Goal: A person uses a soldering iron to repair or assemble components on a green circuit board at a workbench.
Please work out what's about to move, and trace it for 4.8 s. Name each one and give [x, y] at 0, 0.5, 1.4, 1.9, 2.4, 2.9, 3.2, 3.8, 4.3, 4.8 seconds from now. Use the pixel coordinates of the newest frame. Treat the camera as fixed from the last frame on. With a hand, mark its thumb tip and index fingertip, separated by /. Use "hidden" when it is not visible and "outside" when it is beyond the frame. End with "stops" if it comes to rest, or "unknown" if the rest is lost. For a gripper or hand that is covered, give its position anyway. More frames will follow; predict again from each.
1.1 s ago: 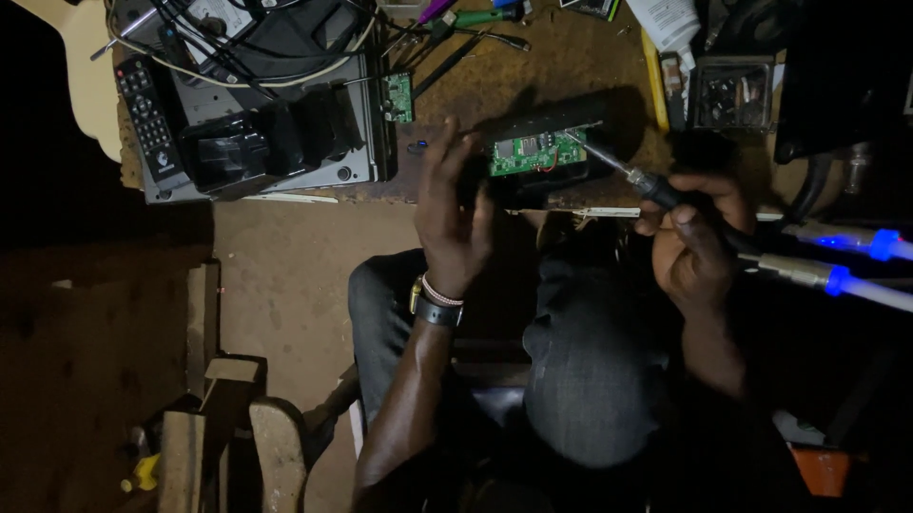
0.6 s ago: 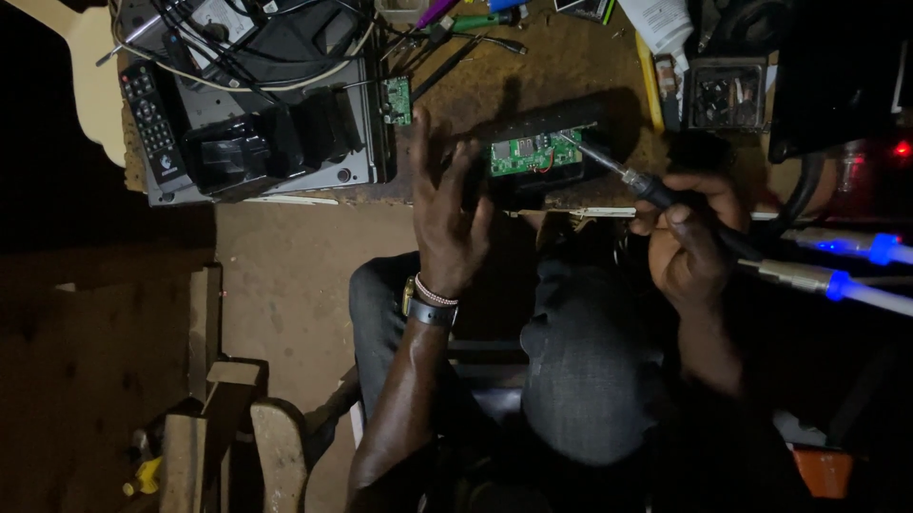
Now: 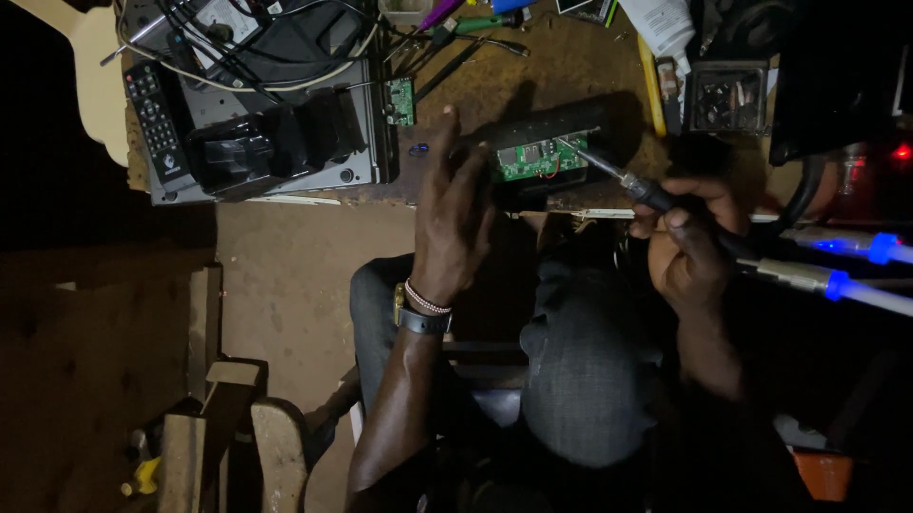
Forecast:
black-handled soldering iron: [655, 197] [655, 197] [618, 229] [611, 232] [614, 235] [607, 236] stops
left hand: [491, 188]/[490, 142] [489, 190]/[488, 146] [510, 186]/[499, 174] [507, 178]/[504, 168] [511, 179]/[508, 169] [511, 178]/[508, 174] [510, 178]/[507, 174] stops
right hand: [675, 213]/[672, 182] [674, 214]/[670, 185] [628, 252]/[637, 225] [609, 251]/[616, 228] [618, 250]/[623, 229] [610, 250]/[614, 230] [608, 251]/[613, 234] [601, 252]/[606, 235] stops

